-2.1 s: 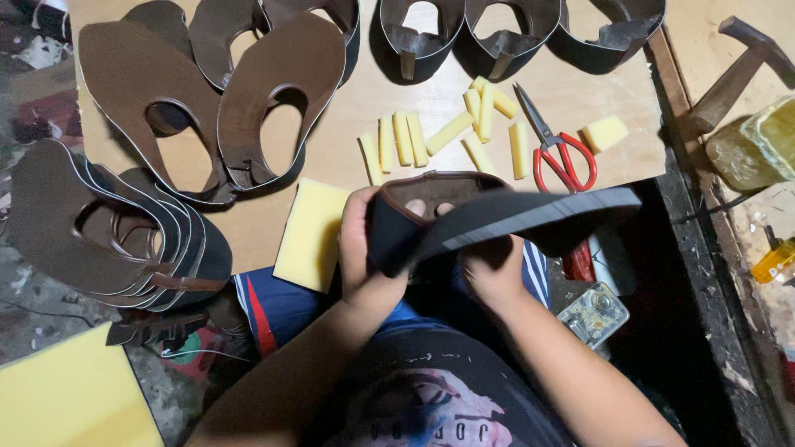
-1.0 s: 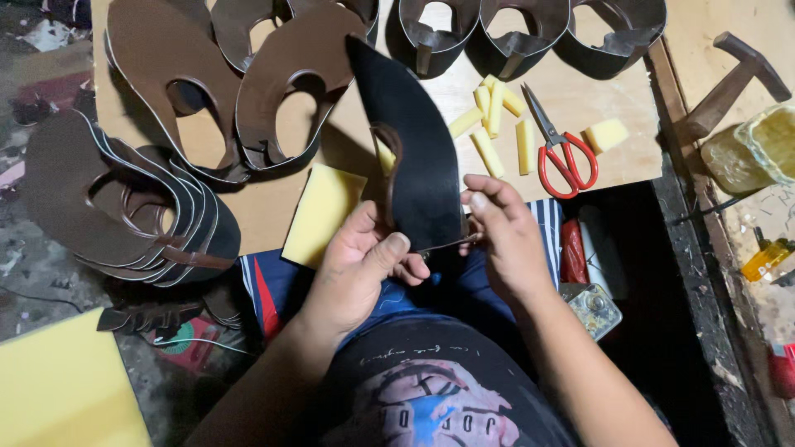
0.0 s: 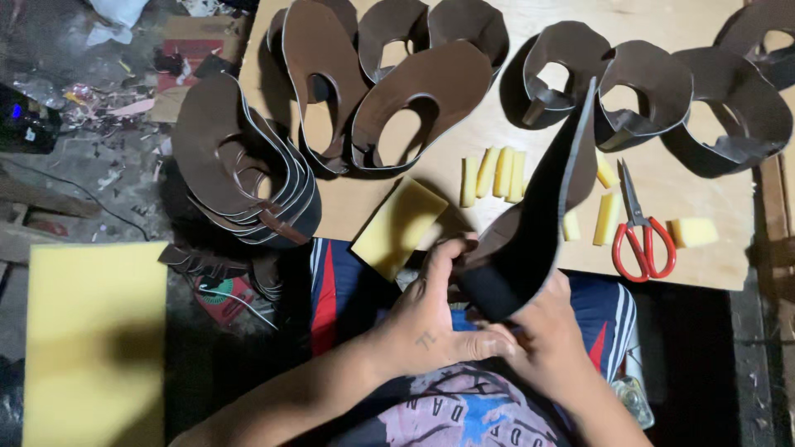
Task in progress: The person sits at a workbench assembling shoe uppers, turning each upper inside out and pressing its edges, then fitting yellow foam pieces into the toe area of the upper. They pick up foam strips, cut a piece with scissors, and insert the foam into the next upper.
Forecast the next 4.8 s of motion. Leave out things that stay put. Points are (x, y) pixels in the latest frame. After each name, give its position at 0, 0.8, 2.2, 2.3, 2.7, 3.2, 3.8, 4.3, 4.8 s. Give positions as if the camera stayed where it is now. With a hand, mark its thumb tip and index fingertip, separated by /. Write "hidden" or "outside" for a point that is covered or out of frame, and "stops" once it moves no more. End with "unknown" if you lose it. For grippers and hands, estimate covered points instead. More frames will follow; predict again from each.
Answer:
black and brown shoe upper: (528, 223) (190, 109) (211, 144) stops
black and brown shoe upper: (760, 37) (760, 37) (760, 37) (760, 37) outside outside (485, 149) (495, 160) (583, 276)
red-handled scissors: (637, 226) (637, 226) (637, 226) (637, 226) (637, 226) (637, 226) (637, 218) (596, 250) (486, 262)
left hand: (498, 341)/(468, 244) (214, 195)/(210, 181) (287, 205)/(250, 173) (286, 207)/(246, 180) (290, 247)/(269, 228) (457, 242)/(441, 199) (476, 261)/(485, 247) (463, 223)/(446, 174) (471, 229)/(461, 211)
right hand: (487, 328)/(484, 303) (496, 306)/(498, 287) (708, 156)/(720, 142) (777, 112)/(782, 93) outside/(791, 32) (694, 137)/(705, 120) (624, 240)/(650, 221) (588, 286)/(584, 270) (573, 332)/(582, 308)

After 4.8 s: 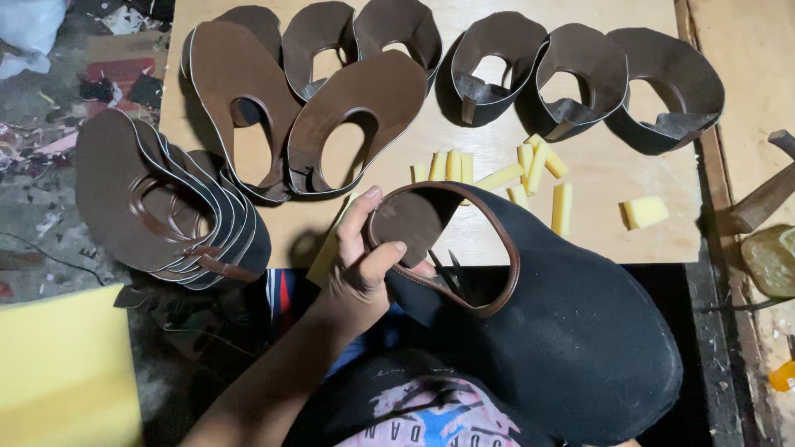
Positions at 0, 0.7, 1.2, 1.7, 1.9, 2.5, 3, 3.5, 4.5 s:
black and brown shoe upper: (522, 304) (510, 313) (346, 185) (318, 179) (371, 259) (363, 330) (363, 318) (343, 316) (380, 298)
red-handled scissors: (447, 271) (444, 286) (538, 259) (598, 201) stops
left hand: (418, 252)/(396, 245) (419, 267)/(389, 251) (390, 251)/(347, 205) (405, 274)/(369, 232) (427, 313)/(403, 260) (448, 312)/(424, 284) (426, 271)/(414, 264) (395, 279)/(393, 264) (432, 252)/(418, 217)
right hand: (537, 333)/(544, 306) (514, 337)/(516, 318) (531, 294)/(541, 280) (573, 222)/(593, 212) (482, 274)/(480, 246) (439, 283)/(454, 278) (430, 276)/(439, 252) (423, 284)/(428, 255) (456, 182)/(466, 178)

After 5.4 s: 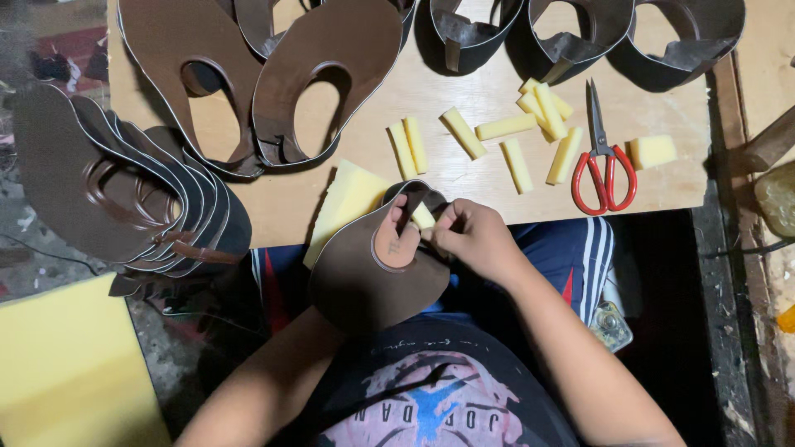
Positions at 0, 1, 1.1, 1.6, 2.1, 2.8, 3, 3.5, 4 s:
black and brown shoe upper: (376, 263) (381, 253) (389, 258) (373, 247) (392, 261) (385, 274) (389, 277) (372, 272) (387, 280)
left hand: (420, 214)/(415, 184) (419, 203)/(418, 179) (413, 219)/(417, 195) (418, 222)/(412, 218) (426, 230)/(423, 207) (416, 233)/(418, 215) (413, 227)/(416, 211) (408, 225)/(415, 215) (425, 271)/(430, 233)
right hand: (435, 233)/(445, 232) (433, 219)/(441, 213) (427, 214)/(436, 208) (428, 211)/(437, 208) (433, 222)/(446, 218) (428, 228)/(437, 227) (433, 234)/(440, 233) (430, 244)/(437, 240) (429, 225)/(434, 219)

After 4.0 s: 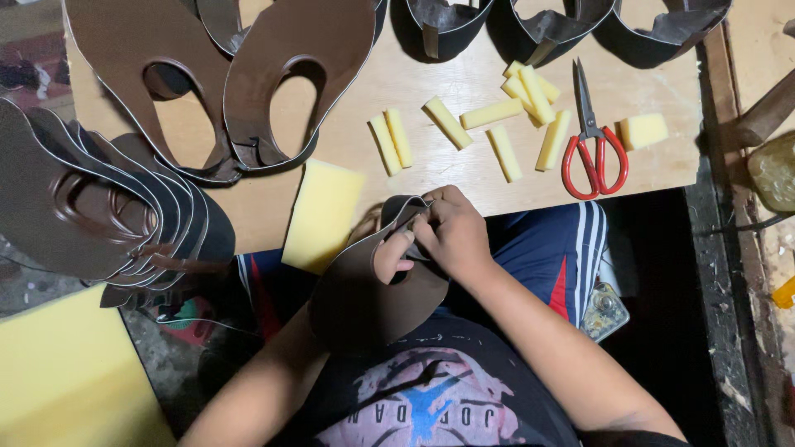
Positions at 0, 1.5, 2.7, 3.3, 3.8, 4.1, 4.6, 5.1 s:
black and brown shoe upper: (376, 279) (401, 290) (375, 274) (396, 269) (401, 289) (400, 288) (381, 288) (383, 286)
left hand: (415, 268)/(417, 230) (413, 268)/(411, 248) (414, 251)/(432, 230) (417, 254)/(430, 224) (397, 227)/(395, 210) (388, 218)/(389, 204) stops
right hand: (416, 220)/(422, 213) (424, 243)/(427, 228) (423, 238)/(445, 241) (428, 232)/(431, 212) (420, 241)/(435, 230) (417, 236)/(429, 229) (408, 243)/(423, 219) (404, 245)/(414, 230)

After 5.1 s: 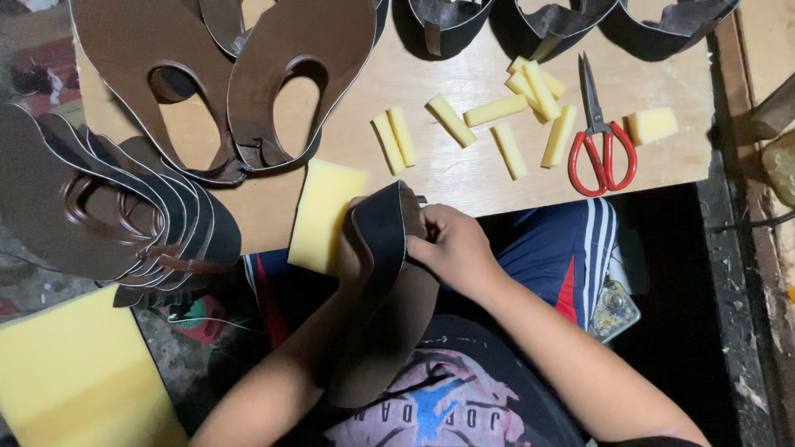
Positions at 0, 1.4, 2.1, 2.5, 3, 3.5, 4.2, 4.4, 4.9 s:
black and brown shoe upper: (388, 286) (387, 289) (401, 275) (404, 264) (402, 275) (418, 251) (447, 140) (472, 219) (459, 170)
left hand: (394, 214)/(392, 200) (395, 219)/(395, 202) (399, 217)/(400, 200) (401, 222)/(402, 204) (413, 228)/(419, 220) (414, 227)/(418, 205) (427, 210)/(431, 182) (428, 178)/(419, 159) (405, 179)/(404, 158)
right hand: (408, 245)/(418, 229) (410, 238)/(431, 230) (415, 235)/(436, 223) (416, 236)/(433, 227) (428, 224)/(431, 215) (435, 215)/(438, 218) (473, 179)/(479, 166) (456, 185)/(455, 179) (458, 174)/(465, 161)

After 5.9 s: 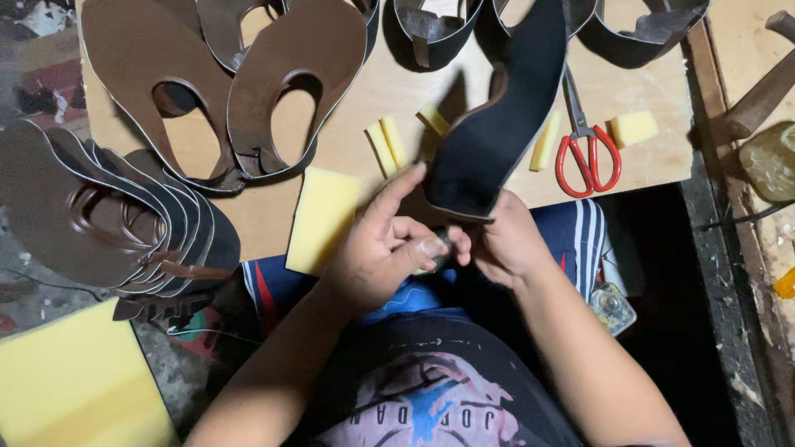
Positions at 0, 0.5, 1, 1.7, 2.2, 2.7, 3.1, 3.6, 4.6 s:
black and brown shoe upper: (497, 124) (482, 160) (485, 160) (445, 181) (450, 232) (350, 310) (378, 323) (402, 324) (414, 325)
left hand: (431, 241)/(421, 180) (444, 257)/(447, 240) (432, 271)/(437, 255) (431, 265)/(438, 258) (412, 247)/(424, 246) (416, 269)/(412, 271) (412, 256)/(386, 245) (406, 249)/(408, 244) (403, 253)/(402, 233)
right hand: (462, 197)/(452, 201) (537, 226)/(497, 195) (503, 236)/(481, 220) (468, 242)/(462, 230) (450, 308)/(442, 271) (468, 264)/(453, 238) (439, 267)/(436, 259) (432, 257)/(433, 246) (426, 257)/(442, 241)

